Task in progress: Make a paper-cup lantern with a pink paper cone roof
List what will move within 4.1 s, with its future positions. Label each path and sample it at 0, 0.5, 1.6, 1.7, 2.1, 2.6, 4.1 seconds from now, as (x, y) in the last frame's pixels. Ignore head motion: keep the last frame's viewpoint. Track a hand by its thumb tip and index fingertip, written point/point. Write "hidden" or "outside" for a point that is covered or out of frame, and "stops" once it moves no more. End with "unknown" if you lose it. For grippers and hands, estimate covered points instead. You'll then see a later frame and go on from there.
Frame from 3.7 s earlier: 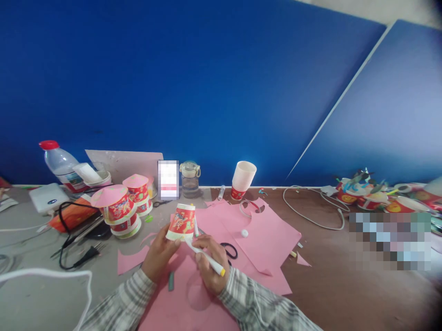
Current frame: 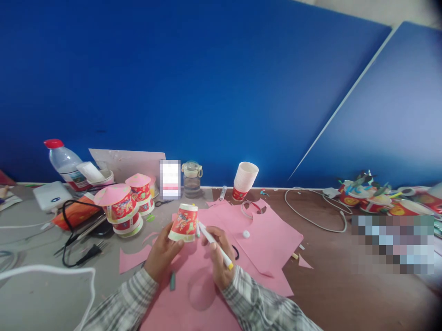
white marker with yellow end: (215, 246) (221, 232) (217, 253) (214, 255) (213, 251) stops
right hand: (212, 243)/(207, 231) (207, 232)/(215, 218) (215, 251)/(201, 240) (210, 251)/(200, 241) (206, 246)/(201, 241) stops

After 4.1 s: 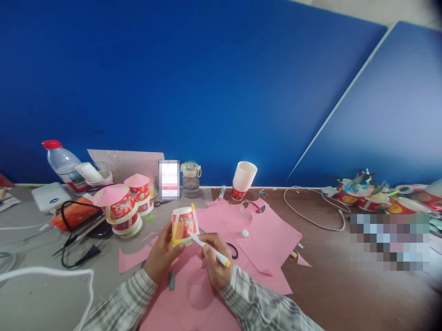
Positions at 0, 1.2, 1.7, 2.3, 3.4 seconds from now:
right hand: (205, 244)/(199, 241) (210, 241)/(203, 241) (211, 237)/(204, 239) (210, 241)/(202, 241) (208, 242)/(201, 241)

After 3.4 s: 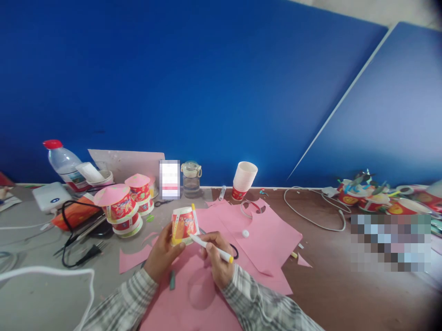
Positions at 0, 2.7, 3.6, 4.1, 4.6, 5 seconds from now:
white marker with yellow end: (212, 248) (213, 236) stops
left hand: (185, 242)/(177, 219) (182, 243)/(169, 218) (171, 235)/(163, 221) (158, 236)/(166, 241) (160, 237)/(165, 231) (171, 242)/(179, 232)
right hand: (208, 243)/(201, 241) (204, 236)/(206, 224) (206, 234)/(209, 220) (204, 236)/(207, 221) stops

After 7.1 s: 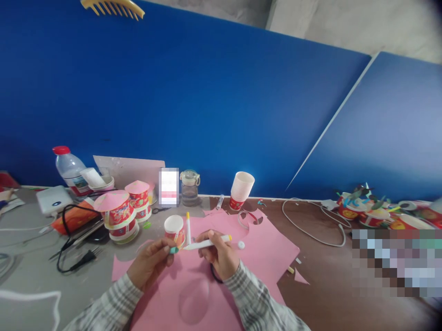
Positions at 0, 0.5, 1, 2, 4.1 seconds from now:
white marker with yellow end: (207, 243) (204, 249) (203, 249) (193, 231) (201, 213)
green marker cap: (173, 250) (178, 254) (184, 239) (193, 218) (202, 202)
white marker with yellow cap: (189, 229) (189, 229) (189, 229) (188, 225) (195, 213)
black-handled scissors: (214, 270) (214, 270) (214, 270) (214, 270) (211, 247)
right hand: (211, 231)/(197, 240) (202, 238)/(190, 246) (200, 240)/(188, 249) (186, 239)/(186, 231) (222, 260)/(216, 252)

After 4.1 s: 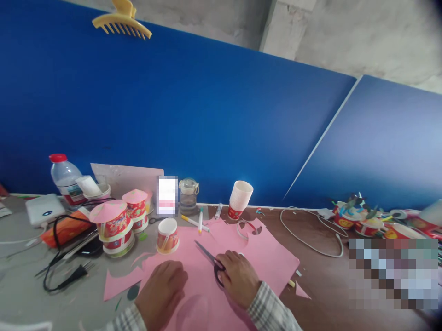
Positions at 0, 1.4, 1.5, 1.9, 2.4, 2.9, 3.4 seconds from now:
black-handled scissors: (213, 262) (211, 277) (207, 278) (176, 277) (226, 242) (226, 255) (236, 248)
pink paper sheet with curved cutout: (264, 259) (254, 272) (247, 269) (222, 268) (212, 282) (203, 295) (204, 292)
left hand: (185, 291)/(188, 280) (184, 287)/(190, 272) (186, 288)/(191, 266) (181, 290)/(189, 272) unknown
right hand: (221, 273)/(215, 264) (224, 295)/(211, 272) (221, 297)/(205, 271) (188, 294)/(171, 276) (229, 246)/(218, 241) (217, 261)/(218, 255) (226, 253)/(221, 248)

